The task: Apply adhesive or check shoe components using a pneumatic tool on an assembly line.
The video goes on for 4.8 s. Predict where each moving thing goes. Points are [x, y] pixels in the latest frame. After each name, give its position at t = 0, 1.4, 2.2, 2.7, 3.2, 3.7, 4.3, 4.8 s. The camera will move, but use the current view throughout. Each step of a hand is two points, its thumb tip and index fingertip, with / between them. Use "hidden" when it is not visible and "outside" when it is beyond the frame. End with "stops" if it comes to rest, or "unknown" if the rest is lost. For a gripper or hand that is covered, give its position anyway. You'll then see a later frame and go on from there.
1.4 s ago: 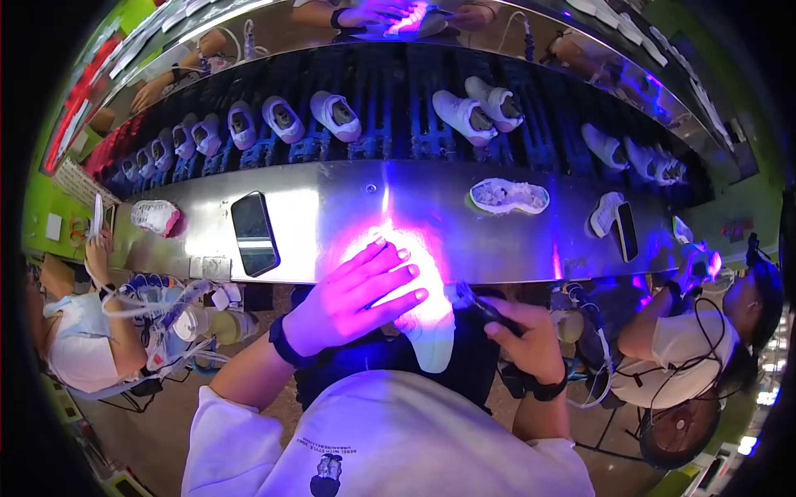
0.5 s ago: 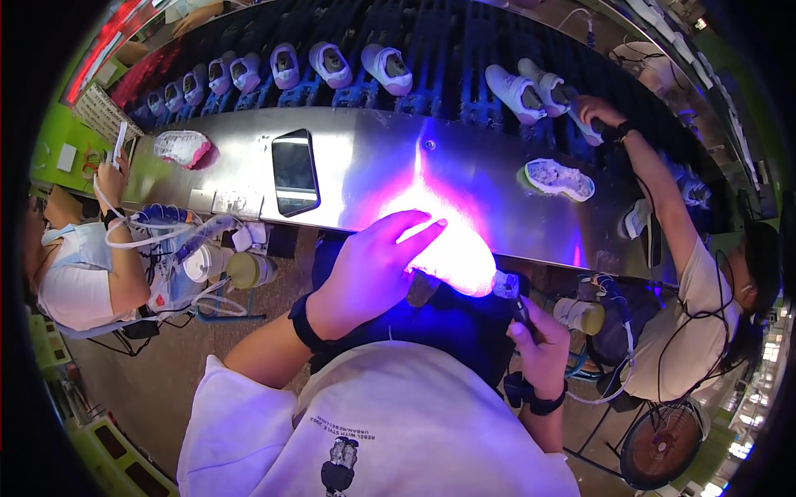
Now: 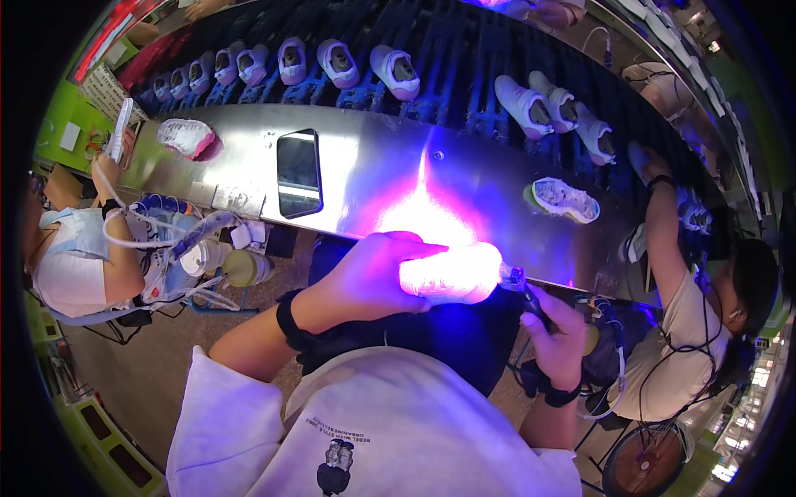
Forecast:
black-handled adhesive brush tool: [527, 296] [528, 297] [561, 281] [561, 282] [536, 268] [582, 292] [583, 317] [588, 232]
white shoe upper on a last: [448, 273] [470, 279] [493, 248] [491, 267] [490, 255] [523, 238] [546, 243] [537, 191]
left hand: [421, 299]/[445, 247] [473, 300]/[472, 274] [479, 218]/[478, 241] [461, 257]/[495, 279] [470, 240]/[481, 238] [496, 238]/[538, 235] [523, 262]/[555, 273] [516, 210]/[548, 163]
right hand: [519, 318]/[524, 286] [526, 317]/[528, 286] [561, 303]/[568, 269] [560, 303]/[569, 269] [531, 299]/[541, 262] [584, 314]/[592, 282] [583, 335]/[594, 307] [581, 251]/[581, 237]

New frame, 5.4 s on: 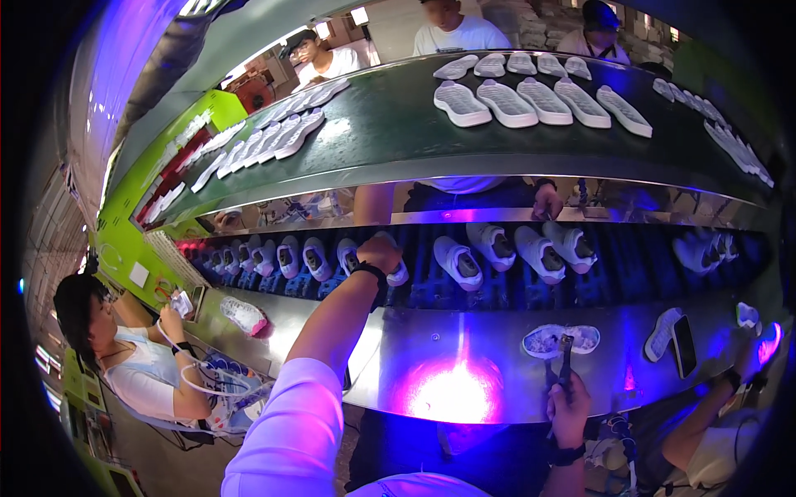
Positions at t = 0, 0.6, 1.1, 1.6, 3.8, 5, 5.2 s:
black-handled adhesive brush tool: [566, 363] [574, 362] [579, 361] [575, 365] [560, 450] [567, 430] [569, 419]
white shoe upper on a last: [458, 262] [446, 255] [426, 260] stops
white shoe upper on a last: [491, 244] [491, 244] [498, 245] [503, 275] [499, 438] [500, 429] [505, 432]
left hand: [398, 249]/[384, 245] [480, 278]/[467, 244] [490, 270]/[491, 226] [502, 312]/[502, 270] [468, 430]/[498, 418] [492, 460]/[495, 412] [495, 463]/[495, 416]
right hand: [556, 387]/[561, 369] [565, 383]/[569, 367] [569, 385]/[573, 368] [565, 388]/[570, 369] [554, 468]/[554, 447] [562, 449]/[562, 430] [568, 435]/[570, 415]

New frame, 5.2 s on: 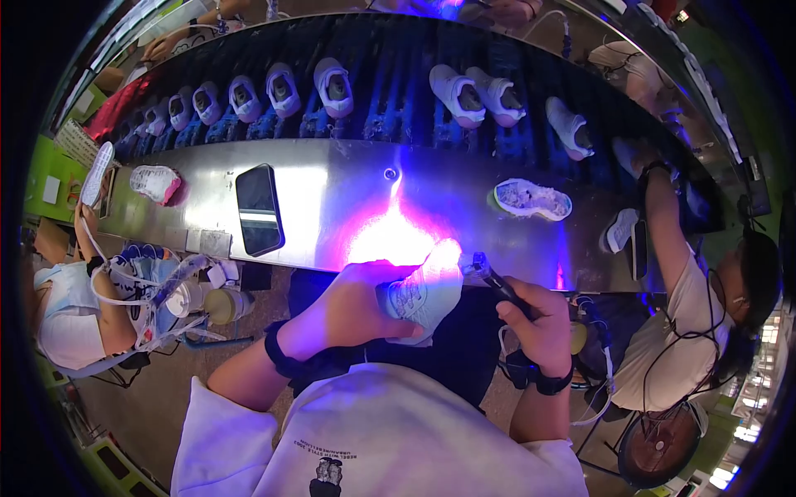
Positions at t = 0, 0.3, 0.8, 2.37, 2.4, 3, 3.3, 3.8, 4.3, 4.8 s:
black-handled adhesive brush tool: [501, 286] [500, 294] [484, 318] [493, 310] [495, 314] [537, 290] [537, 299] [529, 304] [547, 230] [547, 233]
white shoe upper on a last: [425, 293] [425, 299] [418, 310] [412, 302] [411, 303] [446, 255] [473, 271] [494, 247] [368, 93] [368, 88]
left hand: [415, 334]/[411, 272] [426, 342]/[429, 294] [419, 331]/[422, 294] [396, 282]/[447, 307] [396, 281]/[450, 308] [396, 263]/[433, 231] [434, 279]/[471, 286] [455, 260]/[494, 216] [371, 82]/[357, 81] [445, 93]/[428, 91]
right hand: [500, 307]/[503, 282] [500, 316]/[500, 288] [489, 344]/[489, 313] [497, 329]/[496, 298] [494, 329]/[494, 298] [534, 314]/[540, 281] [544, 327]/[553, 288] [532, 328]/[534, 298] [540, 255]/[544, 232] [539, 261]/[548, 239]

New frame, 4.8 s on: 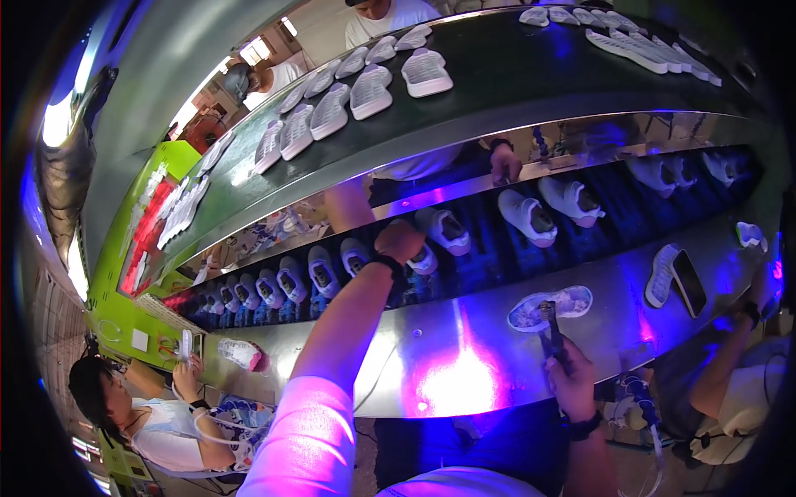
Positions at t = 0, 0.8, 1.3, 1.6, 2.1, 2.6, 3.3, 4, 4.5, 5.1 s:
black-handled adhesive brush tool: [553, 331] [548, 330] [548, 350] [535, 400] [516, 428] [535, 430] [545, 440] [540, 429] [546, 399] [548, 432]
white shoe upper on a last: [417, 253] [382, 255] stops
white shoe upper on a last: [445, 230] [445, 246] [431, 412] [408, 480] [410, 491] [436, 456] [438, 449] [436, 450] [467, 434] [463, 449]
left hand: [422, 231]/[410, 234] [439, 231]/[433, 231] [440, 414]/[429, 372] [433, 443]/[426, 424] [432, 468]/[448, 465] [445, 443]/[464, 437] [441, 425]/[455, 406] [449, 449]/[454, 414] [480, 455]/[480, 404] [483, 448]/[488, 424]
right hand: [551, 362]/[556, 336] [543, 355]/[551, 332] [546, 374]/[550, 347] [537, 423]/[540, 397] [524, 444]/[521, 422] [534, 449]/[535, 428] [538, 462]/[538, 442] [541, 448]/[539, 425] [549, 418]/[548, 396] [545, 452]/[546, 430]

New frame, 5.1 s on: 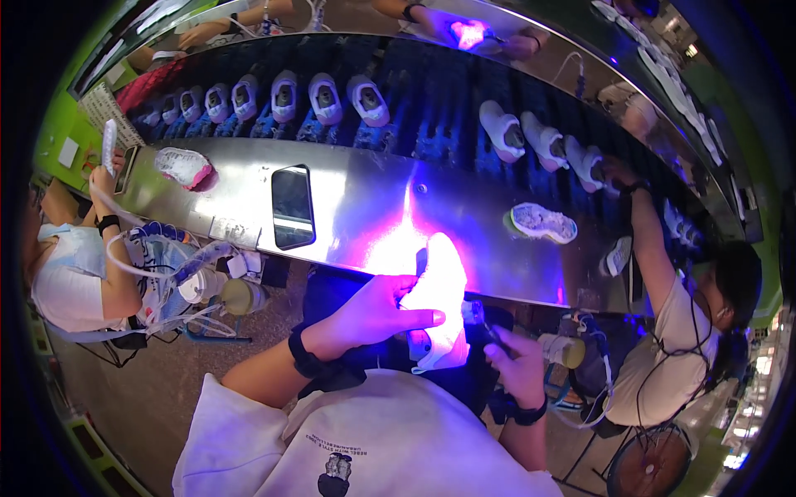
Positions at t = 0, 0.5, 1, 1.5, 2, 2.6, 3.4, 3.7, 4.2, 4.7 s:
black-handled adhesive brush tool: [488, 329] [493, 336] [514, 311] [525, 294] [519, 309] [537, 301] [555, 250] stops
white shoe upper on a last: [439, 302] [436, 288] [447, 281] [456, 289] [473, 286] [486, 262] [414, 110] [405, 121] [398, 110] [398, 110]
white shoe upper on a last: [502, 130] [502, 130] [502, 130] [502, 130] [502, 130] [502, 130] [502, 130] [502, 130] [486, 134] [466, 125]
left hand: [440, 319]/[440, 296] [438, 306]/[438, 276] [437, 263]/[440, 281] [431, 275]/[467, 291] [442, 266]/[474, 291] [452, 269]/[484, 271] [420, 100]/[398, 94] [422, 104]/[406, 100] [489, 122]/[467, 117] [471, 140]/[464, 129]
right hand: [482, 350]/[484, 328] [502, 353]/[499, 331] [515, 332]/[519, 304] [529, 316]/[530, 286] [512, 327]/[518, 301] [543, 323]/[551, 295] [550, 269]/[549, 254] stops

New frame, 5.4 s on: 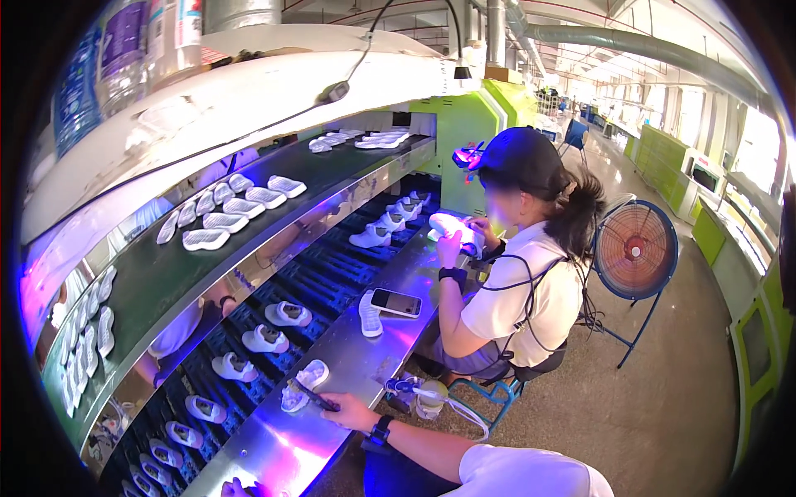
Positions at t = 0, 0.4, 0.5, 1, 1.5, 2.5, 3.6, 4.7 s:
black-handled adhesive brush tool: [313, 396] [316, 400] [315, 399] [319, 399] [323, 389] [338, 380] [342, 379] [340, 374]
white shoe upper on a last: [235, 367] [235, 367] [235, 367] [235, 367] [235, 367] [235, 367] [235, 364] [291, 446]
left hand: [238, 477]/[244, 483] [245, 478]/[251, 483] [247, 477]/[252, 482] [248, 473]/[253, 476] [247, 467]/[252, 472] [260, 462]/[264, 469] [246, 375]/[238, 371] [300, 446]/[294, 443]
right hand: [323, 414]/[315, 397] [328, 415]/[318, 396] [328, 417]/[318, 398] [331, 416]/[322, 396] [331, 405]/[324, 390] [338, 394]/[336, 382] [351, 393]/[346, 389] [350, 387]/[341, 380]

